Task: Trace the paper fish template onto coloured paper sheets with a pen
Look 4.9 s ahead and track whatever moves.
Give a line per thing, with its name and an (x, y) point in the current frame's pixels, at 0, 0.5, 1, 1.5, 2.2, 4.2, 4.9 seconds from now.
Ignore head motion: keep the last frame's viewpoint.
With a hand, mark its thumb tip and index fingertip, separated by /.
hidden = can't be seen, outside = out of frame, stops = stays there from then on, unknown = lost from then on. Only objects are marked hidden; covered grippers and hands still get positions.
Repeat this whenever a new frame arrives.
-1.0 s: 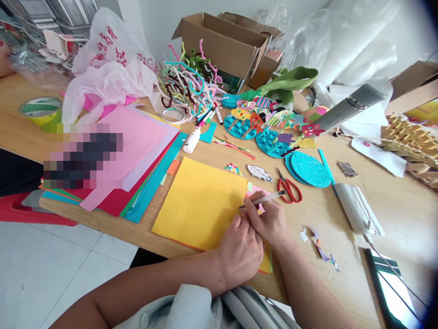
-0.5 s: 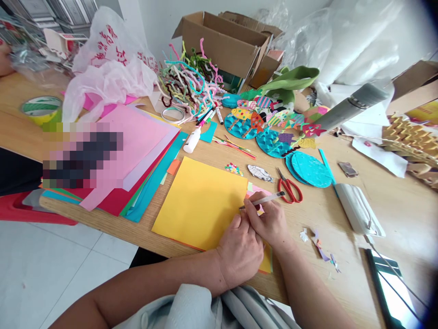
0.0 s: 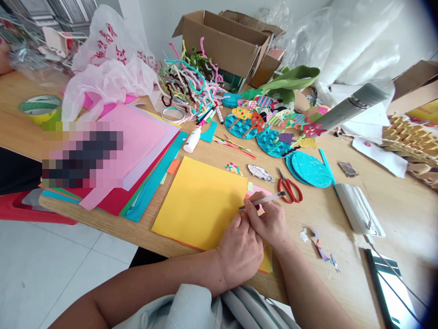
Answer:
translucent pen with black tip: (263, 200) (296, 204) (374, 233) (300, 256) (268, 238) (278, 232) (279, 231)
left hand: (262, 243)/(257, 225) (262, 242)/(254, 222) (260, 239)/(252, 230) (252, 223)/(262, 213) (249, 221)/(260, 210) unknown
right hand: (246, 202)/(249, 208) (265, 197)/(267, 203) (327, 212)/(329, 212) (280, 250)/(280, 249) (258, 233)/(255, 232) (261, 227)/(259, 228) (265, 227)/(263, 229)

